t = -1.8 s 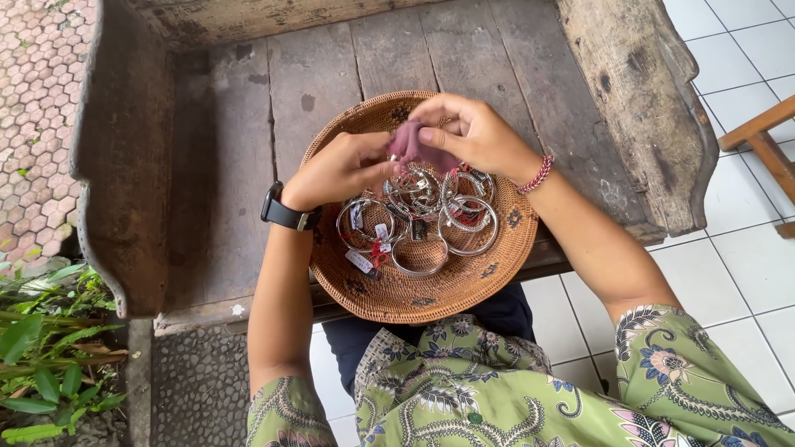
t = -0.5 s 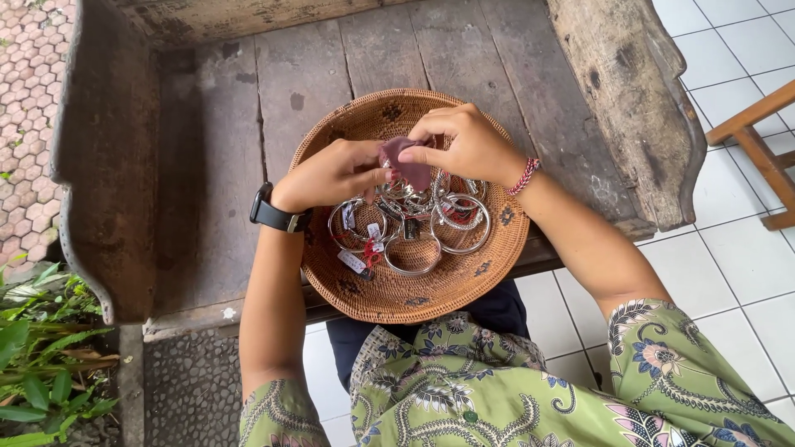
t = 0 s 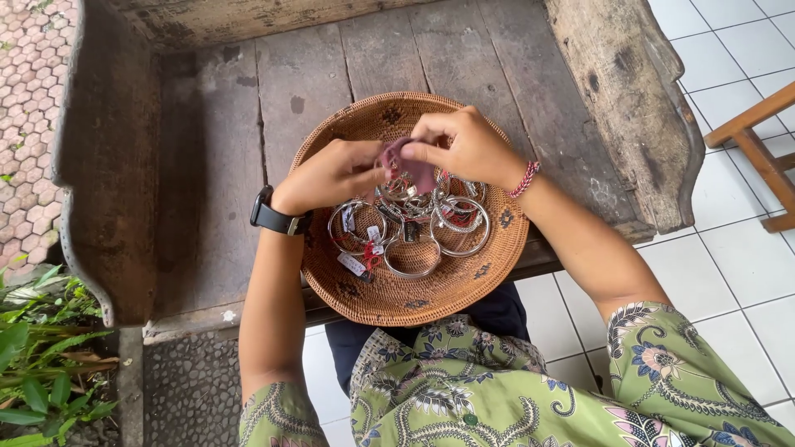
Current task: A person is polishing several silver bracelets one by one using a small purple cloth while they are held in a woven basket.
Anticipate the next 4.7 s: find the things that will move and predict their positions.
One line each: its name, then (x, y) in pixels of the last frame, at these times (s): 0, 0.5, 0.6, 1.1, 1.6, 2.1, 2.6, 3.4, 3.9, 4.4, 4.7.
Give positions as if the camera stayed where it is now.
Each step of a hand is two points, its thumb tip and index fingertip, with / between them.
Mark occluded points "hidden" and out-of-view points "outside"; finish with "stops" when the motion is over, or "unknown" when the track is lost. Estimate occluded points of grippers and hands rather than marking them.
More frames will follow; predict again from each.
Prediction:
small purple cloth: (410, 163) (406, 144) (411, 154) (412, 126) (409, 134) (410, 137) (406, 134) (409, 147) (408, 143) (409, 145) (416, 162)
wide silver bracelet: (393, 174) (393, 165) (396, 173) (391, 144) (390, 139) (392, 148) (388, 140) (393, 157) (389, 139) (392, 142) (394, 159)
left hand: (395, 176)/(387, 184) (392, 160)/(382, 172) (395, 171)/(382, 181) (387, 152)/(373, 164) (388, 152)/(385, 156) (391, 160)/(383, 170) (386, 146)/(381, 158) (393, 163)/(386, 177) (387, 152)/(380, 166) (389, 156)/(382, 167) (393, 167)/(384, 178)
right hand: (404, 154)/(409, 155) (409, 135)/(402, 129) (405, 145)/(412, 146) (420, 125)/(405, 91) (412, 130)/(404, 113) (409, 134)/(411, 140) (412, 123)/(396, 104) (404, 146)/(399, 145) (409, 133)/(388, 114) (410, 130)/(394, 122) (402, 152)/(406, 162)

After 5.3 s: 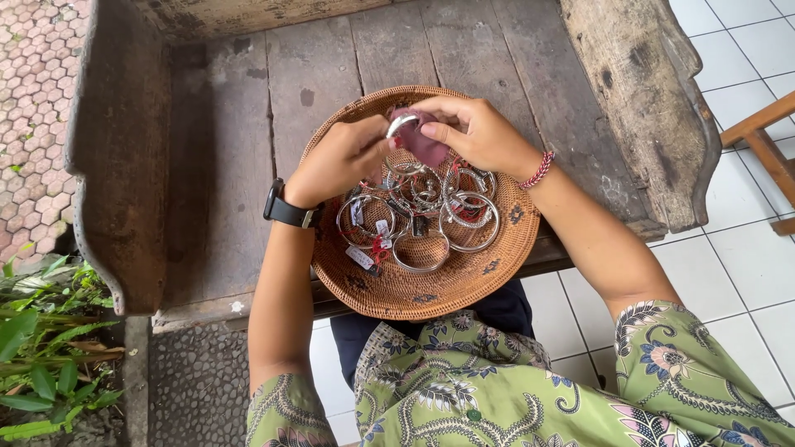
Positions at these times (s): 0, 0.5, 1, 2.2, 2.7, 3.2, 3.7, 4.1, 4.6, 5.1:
small purple cloth: (421, 138) (422, 136) (414, 128) (423, 142) (428, 173) (426, 144) (429, 122) (423, 138) (421, 139) (426, 145)
wide silver bracelet: (402, 130) (403, 132) (402, 123) (401, 130) (406, 171) (397, 145) (403, 128) (406, 143) (404, 144) (394, 138)
left hand: (399, 143)/(391, 157) (398, 144)/(394, 157) (396, 138)/(392, 149) (397, 150)/(396, 142) (402, 173)/(397, 191) (397, 150)/(403, 159) (394, 142)/(396, 159) (401, 154)/(407, 164) (398, 159)/(415, 144) (397, 149)/(398, 152)
right hand: (420, 125)/(404, 109) (421, 124)/(410, 113) (422, 126)/(405, 94) (426, 129)/(412, 127) (425, 163)/(423, 169) (424, 137)/(423, 136) (430, 112)/(416, 102) (416, 145)/(409, 116) (414, 143)/(406, 124) (420, 140)/(416, 146)

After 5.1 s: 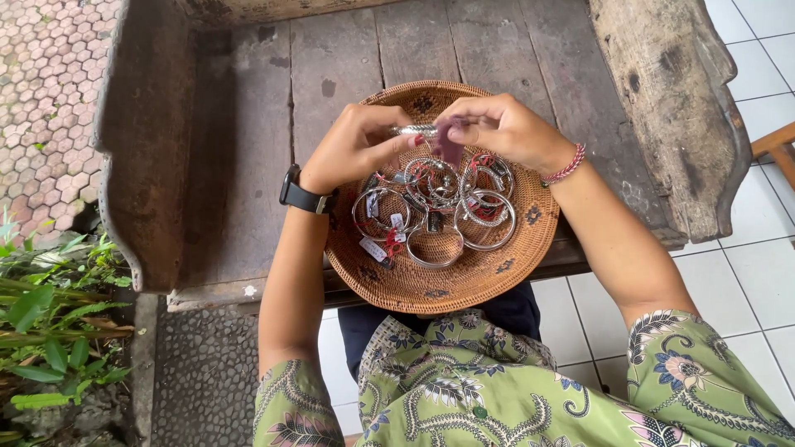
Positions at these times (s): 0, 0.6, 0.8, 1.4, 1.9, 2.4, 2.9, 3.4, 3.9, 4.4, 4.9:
small purple cloth: (448, 139) (457, 160) (447, 160) (450, 139) (441, 116) (448, 120) (449, 124) (445, 100) (441, 114) (427, 185) (445, 133)
wide silver bracelet: (417, 130) (422, 143) (419, 156) (429, 160) (424, 131) (425, 142) (425, 138) (421, 132) (416, 132) (415, 141) (419, 145)
left hand: (420, 141)/(420, 144) (422, 151)/(418, 151) (430, 160)/(426, 164) (427, 153)/(430, 150) (415, 128)/(417, 135) (423, 142)/(414, 151) (419, 138)/(413, 148) (422, 143)/(407, 149) (411, 143)/(406, 138) (396, 158)/(401, 157) (408, 148)/(408, 143)
right hand: (443, 134)/(437, 139) (446, 159)/(451, 174) (438, 152)/(456, 167) (441, 136)/(454, 149) (450, 131)/(432, 83) (444, 122)/(437, 109) (442, 134)/(431, 107) (453, 106)/(452, 93) (444, 116)/(438, 104) (425, 177)/(394, 173) (450, 129)/(425, 101)

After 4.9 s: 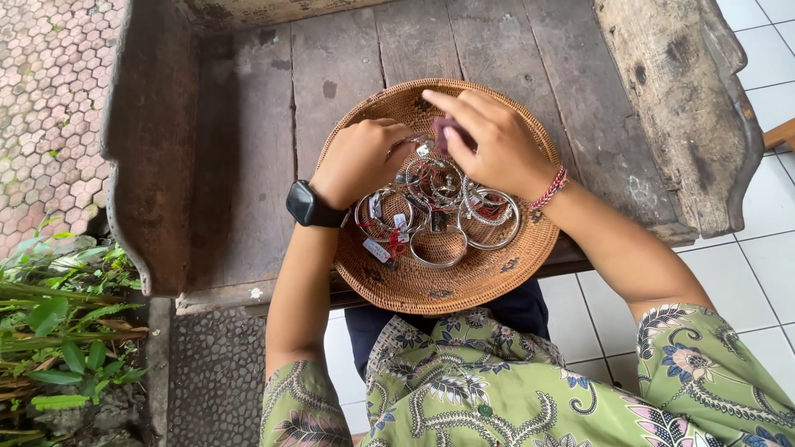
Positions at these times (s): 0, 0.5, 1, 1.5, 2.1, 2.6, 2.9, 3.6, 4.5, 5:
small purple cloth: (446, 133) (453, 136) (449, 145) (453, 149) stops
wide silver bracelet: (420, 145) (422, 132) (426, 154) stops
left hand: (409, 148)/(409, 144) (417, 140)/(422, 138) (420, 152)/(425, 155) (423, 157)/(428, 157) (421, 157)/(423, 159) (419, 159)/(420, 160) stops
right hand: (450, 128)/(425, 102) (439, 128)/(432, 125) (433, 134)/(442, 137) (434, 152)/(444, 151) (435, 142)/(446, 144) (432, 147)/(442, 151) (432, 146)/(440, 151) (433, 147)/(441, 152) (433, 141)/(438, 145) (435, 143)/(436, 144)

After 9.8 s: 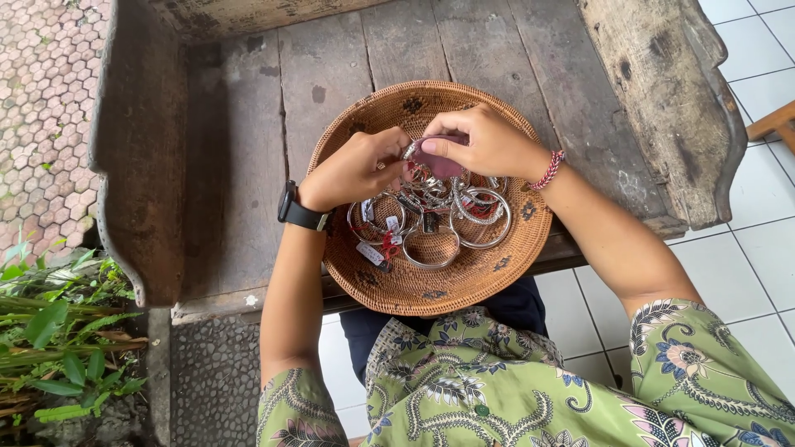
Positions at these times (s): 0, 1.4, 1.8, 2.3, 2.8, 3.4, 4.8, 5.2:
small purple cloth: (442, 156) (441, 157) (442, 158) (441, 154) (441, 153) (432, 139) (444, 137) (439, 139)
wide silver bracelet: (416, 156) (417, 159) (417, 157) (416, 159) (415, 159) (415, 129) (419, 139) (419, 130)
left hand: (406, 171)/(411, 160) (405, 171)/(411, 163) (402, 167)/(407, 160) (408, 170)/(414, 163) (408, 169)/(414, 161) (401, 141)/(404, 132) (409, 151)/(411, 141) (409, 149)/(405, 145)
right hand: (424, 146)/(422, 148) (423, 146)/(422, 150) (423, 145)/(420, 147) (422, 145)/(424, 148) (422, 146)/(427, 149) (430, 121)/(411, 94) (428, 116)/(436, 128) (432, 126)/(431, 110)

